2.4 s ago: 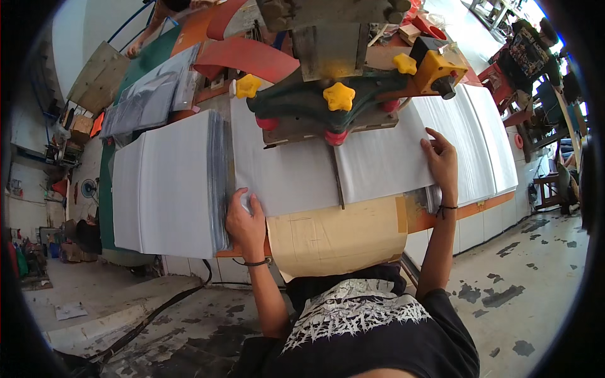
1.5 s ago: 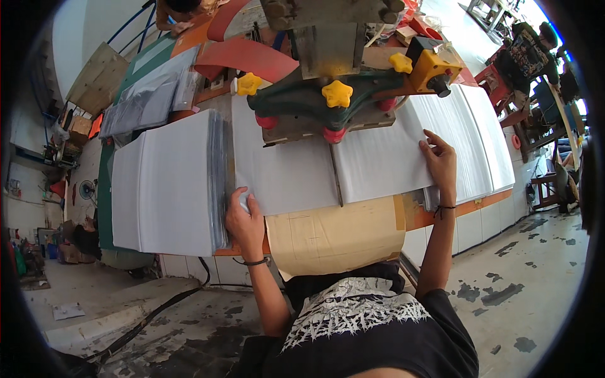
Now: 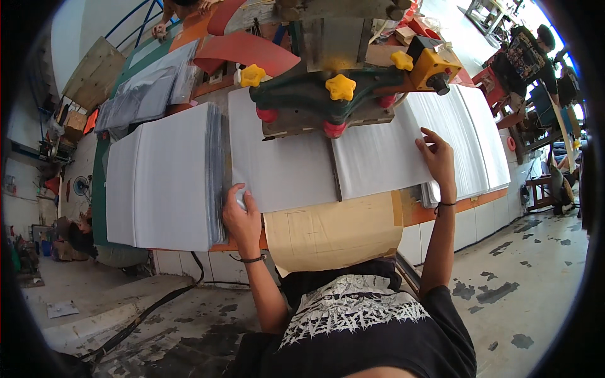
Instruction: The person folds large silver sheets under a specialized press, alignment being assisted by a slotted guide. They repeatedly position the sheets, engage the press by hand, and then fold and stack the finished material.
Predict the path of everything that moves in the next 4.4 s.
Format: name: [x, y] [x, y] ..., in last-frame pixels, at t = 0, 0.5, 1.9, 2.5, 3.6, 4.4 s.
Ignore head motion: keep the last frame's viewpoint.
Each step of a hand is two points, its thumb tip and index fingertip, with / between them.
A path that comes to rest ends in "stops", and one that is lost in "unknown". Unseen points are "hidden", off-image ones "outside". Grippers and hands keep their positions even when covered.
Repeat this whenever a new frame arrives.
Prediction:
left hand: [246, 192]/[242, 186] [247, 194]/[243, 187] [248, 193]/[244, 186] [248, 194]/[244, 186] [258, 197]/[240, 184] [242, 199]/[231, 190]
right hand: [418, 140]/[421, 129] [422, 146]/[423, 134] [423, 145]/[424, 134] [423, 145]/[424, 134] [416, 166]/[417, 160] [416, 174]/[417, 171]

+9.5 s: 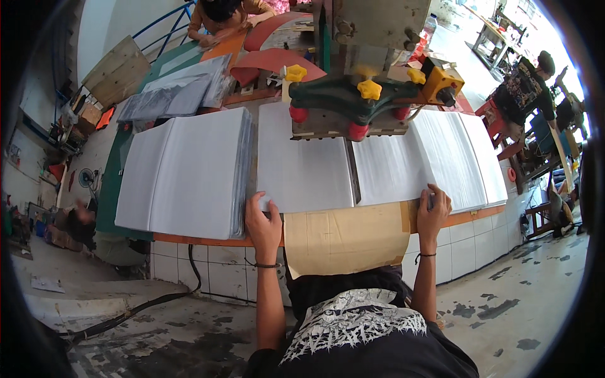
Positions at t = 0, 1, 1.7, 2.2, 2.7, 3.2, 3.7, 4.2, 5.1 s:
large translucent silver sheet: [349, 153] [363, 177] [456, 171] [463, 166] [465, 165] [465, 165] [466, 162] stops
left hand: [272, 201]/[263, 193] [288, 233]/[283, 218] [436, 231]/[425, 222] [436, 220]/[421, 182] [443, 223]/[428, 179] [445, 219]/[427, 179] [444, 216]/[426, 175] [443, 218]/[428, 180] [441, 213]/[422, 178]
right hand: [425, 192]/[433, 184] [451, 186]/[456, 175] [511, 195]/[512, 188] [505, 189]/[505, 190] [503, 177]/[500, 186] [503, 178]/[498, 187] [502, 177]/[497, 188] [515, 182]/[512, 186] [411, 115]/[411, 108]

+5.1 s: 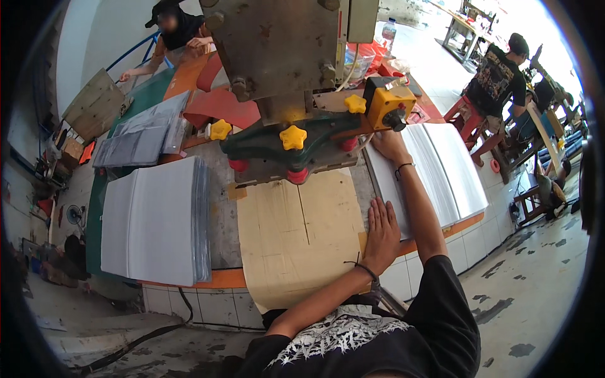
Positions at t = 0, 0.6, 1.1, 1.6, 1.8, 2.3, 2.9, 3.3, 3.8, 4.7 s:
right hand: [369, 134]/[369, 126] [371, 122]/[371, 111] [370, 124]/[370, 113] [385, 111]/[384, 102] [386, 109]/[385, 100] [390, 120]/[384, 112] [383, 118]/[385, 111] [389, 107]/[396, 98] [391, 108]/[392, 101] [473, 166]/[472, 180]

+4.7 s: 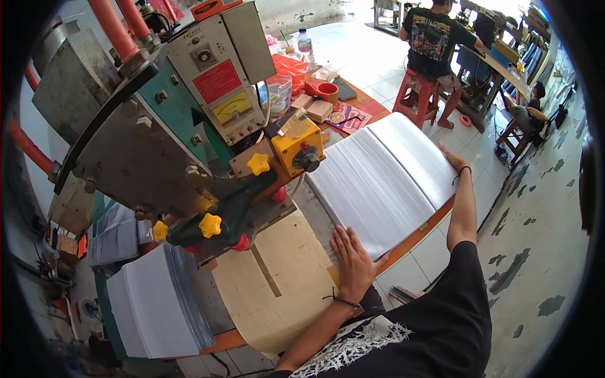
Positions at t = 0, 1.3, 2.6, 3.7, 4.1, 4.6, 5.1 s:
large translucent silver sheet: [133, 312] [133, 312] [167, 327] [245, 307] [268, 266] [269, 251] [269, 250]
left hand: [388, 251]/[347, 228] [211, 345]/[179, 330] [234, 345]/[229, 335] [205, 365]/[198, 361] [228, 334]/[200, 327] [217, 308]/[206, 300] [218, 309]/[215, 302]
right hand: [439, 141]/[445, 153] [407, 222]/[403, 214] [247, 315]/[239, 308] [326, 295]/[332, 270] [352, 236]/[352, 217] [353, 223]/[353, 207] [354, 222]/[349, 217]

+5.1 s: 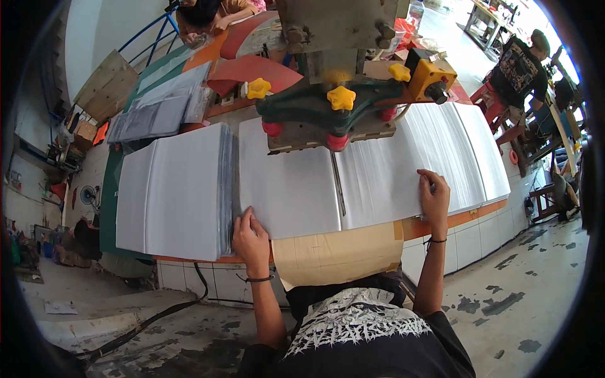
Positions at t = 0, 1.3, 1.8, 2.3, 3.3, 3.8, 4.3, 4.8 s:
left hand: [252, 216]/[250, 207] [252, 215]/[251, 206] [250, 216]/[250, 206] [252, 216]/[251, 206] [252, 204]/[248, 195] stops
right hand: [424, 177]/[420, 171] [427, 171]/[423, 166] [425, 170]/[422, 165] [429, 173]/[427, 167] [423, 164]/[420, 158] stops

